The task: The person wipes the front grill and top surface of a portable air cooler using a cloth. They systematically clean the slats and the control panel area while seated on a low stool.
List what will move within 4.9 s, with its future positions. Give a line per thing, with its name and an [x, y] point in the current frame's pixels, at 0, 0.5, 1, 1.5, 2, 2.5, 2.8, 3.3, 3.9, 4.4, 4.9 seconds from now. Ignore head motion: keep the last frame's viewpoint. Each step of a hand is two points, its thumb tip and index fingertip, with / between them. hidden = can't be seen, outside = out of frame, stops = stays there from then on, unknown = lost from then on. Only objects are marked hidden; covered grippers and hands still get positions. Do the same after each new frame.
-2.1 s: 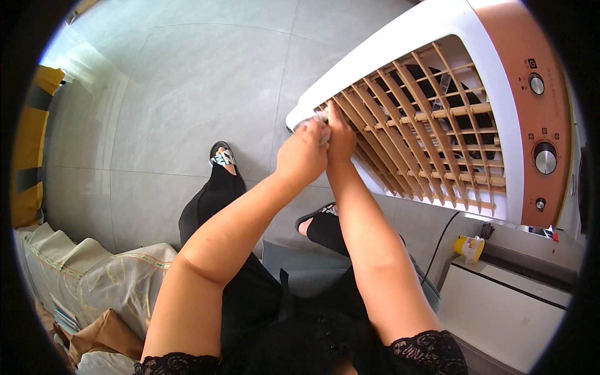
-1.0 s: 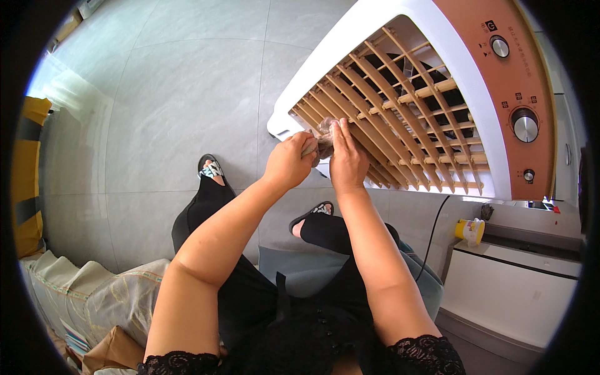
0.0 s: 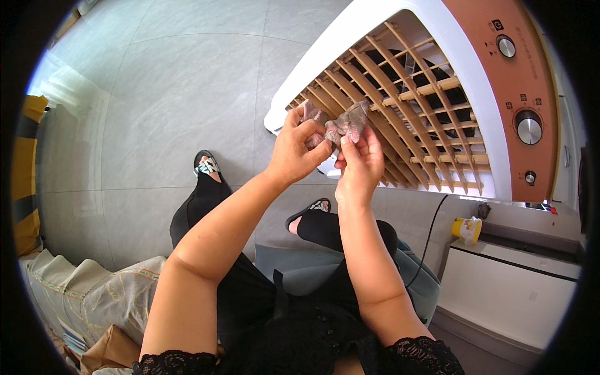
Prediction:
pinkish-gray cleaning cloth: [335, 128] [339, 133] [336, 130] [336, 122] [339, 127] [338, 130] [331, 122] [332, 130] [333, 132] [331, 125] [322, 122]
left hand: [327, 144]/[321, 130] [340, 141]/[332, 133] [339, 145]/[332, 137] [335, 142]/[330, 136] [333, 142]/[329, 136] [326, 138]/[322, 133] [325, 135]/[321, 132] [324, 135]/[320, 132] [326, 129]/[322, 124] [323, 130]/[321, 123] [317, 127]/[314, 122]
right hand: [347, 136]/[358, 125] [364, 111]/[369, 108] [351, 120]/[364, 115] [351, 118]/[364, 103] [356, 115]/[363, 115] [347, 131]/[355, 124] [337, 126]/[351, 116] [343, 123]/[361, 106] [351, 131]/[354, 119] [344, 128]/[354, 109] [330, 121]/[347, 104]

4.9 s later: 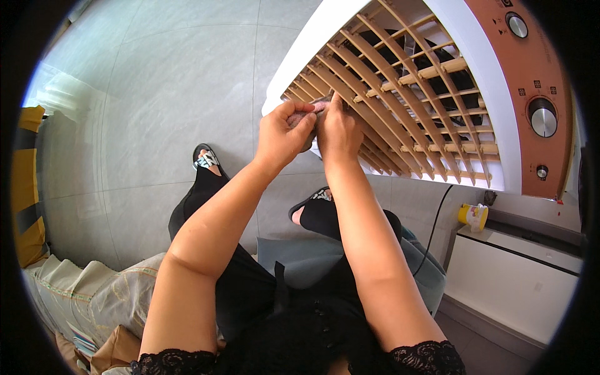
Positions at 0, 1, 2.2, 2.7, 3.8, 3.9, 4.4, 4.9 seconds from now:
pinkish-gray cleaning cloth: [317, 110] [309, 137] [303, 117] [305, 122] [326, 163] [329, 161] [339, 167] [328, 155]
left hand: [311, 114]/[308, 110] [304, 115]/[301, 108] [299, 116]/[296, 113] [296, 118]/[292, 114] [313, 137]/[310, 132] [315, 139]/[312, 135] [325, 147]/[322, 141] [318, 146]/[315, 140]
right hand: [325, 108]/[343, 89] [329, 133]/[329, 127] [311, 128]/[326, 103] [318, 116]/[324, 111] [361, 169]/[364, 149] [368, 172]/[374, 156] [377, 179]/[385, 163] [351, 159]/[359, 145]

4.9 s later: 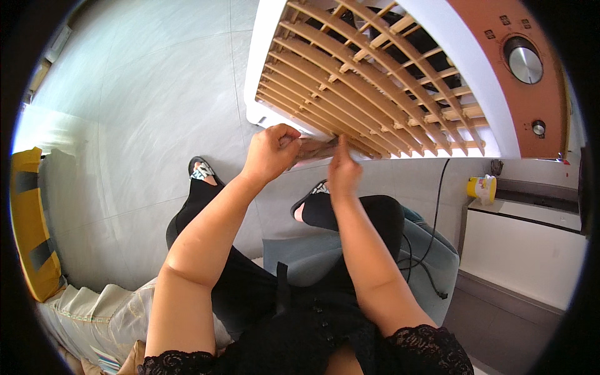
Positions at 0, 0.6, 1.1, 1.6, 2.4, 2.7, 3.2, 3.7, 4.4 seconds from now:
pinkish-gray cleaning cloth: [311, 149] [267, 124] [264, 123] [260, 121] [306, 144] [310, 146] [338, 166] [336, 159] [317, 149]
left hand: [296, 142]/[293, 137] [271, 156]/[269, 153] [263, 154]/[264, 152] [258, 148]/[259, 147] [293, 170]/[296, 165] [288, 162]/[291, 160] [323, 176]/[325, 172] [319, 173]/[322, 168] [306, 164]/[310, 164]
right hand: [337, 149]/[343, 134] [274, 127]/[272, 111] [273, 131]/[283, 100] [277, 127]/[280, 99] [312, 150]/[327, 123] [326, 168]/[331, 142] [350, 168]/[361, 150] [341, 170]/[357, 149] [319, 171]/[328, 145]

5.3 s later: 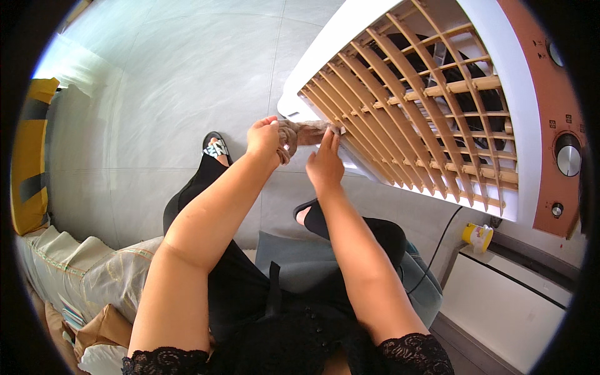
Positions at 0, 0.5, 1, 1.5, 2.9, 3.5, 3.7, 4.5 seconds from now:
pinkish-gray cleaning cloth: [301, 135] [311, 161] [285, 124] [288, 125] [307, 141] [326, 157] [327, 161] [327, 169]
left hand: [277, 120]/[279, 116] [287, 141]/[290, 137] [276, 118]/[281, 114] [279, 118]/[283, 115] [293, 123]/[298, 122] [304, 135]/[308, 136] [308, 139]/[312, 141] [316, 147]/[320, 149]
right hand: [317, 154]/[329, 131] [341, 174]/[351, 152] [306, 128]/[307, 103] [297, 130]/[302, 105] [327, 162]/[335, 134] [357, 186]/[372, 164] [356, 199]/[374, 177] [347, 184]/[372, 166]

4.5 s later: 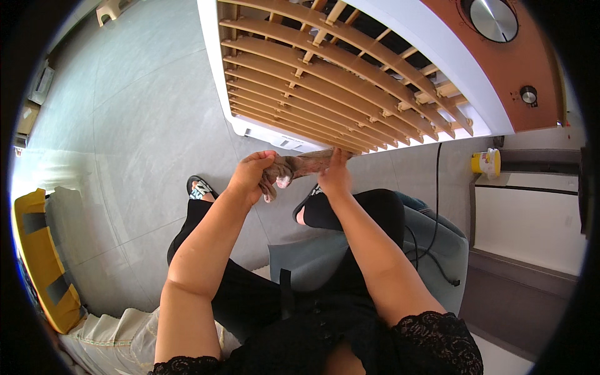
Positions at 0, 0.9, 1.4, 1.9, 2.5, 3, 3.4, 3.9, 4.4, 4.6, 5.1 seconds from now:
pinkish-gray cleaning cloth: [293, 168] [281, 162] [267, 165] [255, 155] [278, 154] [296, 175] [297, 170] [291, 163] [274, 156] [261, 154] [254, 150]
left hand: [271, 154]/[276, 154] [263, 151]/[269, 151] [253, 147]/[259, 147] [243, 143]/[247, 143] [254, 143]/[259, 143] [285, 158]/[288, 158] [286, 162]/[288, 163] [281, 159]/[283, 161] [262, 152]/[266, 153] [232, 151]/[235, 148] [226, 158]/[228, 151]
right hand: [322, 172]/[338, 146] [313, 170]/[316, 141] [285, 162]/[282, 135] [272, 153]/[266, 123] [315, 175]/[324, 151] [337, 187]/[346, 168] [344, 153]/[347, 143] [330, 152]/[333, 142] [302, 143]/[309, 127] [312, 146]/[319, 131] [310, 148]/[318, 135]

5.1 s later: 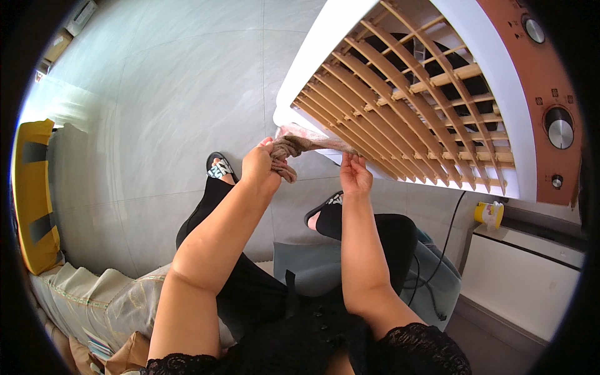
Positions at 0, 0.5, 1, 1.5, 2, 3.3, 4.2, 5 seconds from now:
pinkish-gray cleaning cloth: [296, 145] [275, 135] [302, 158] [301, 150] [302, 152] [314, 173] [307, 148] [307, 152]
left hand: [268, 145]/[271, 139] [263, 141]/[265, 134] [274, 142]/[277, 138] [287, 144]/[289, 142] [288, 143]/[292, 142] [291, 140]/[295, 140] [293, 138]/[297, 141] [296, 140]/[300, 143]
right hand: [348, 158]/[358, 148] [301, 121]/[309, 105] [338, 164]/[346, 149] [319, 148]/[335, 124] [323, 145]/[336, 125] [356, 164]/[349, 162] [350, 126]/[353, 127] [337, 140]/[340, 131]

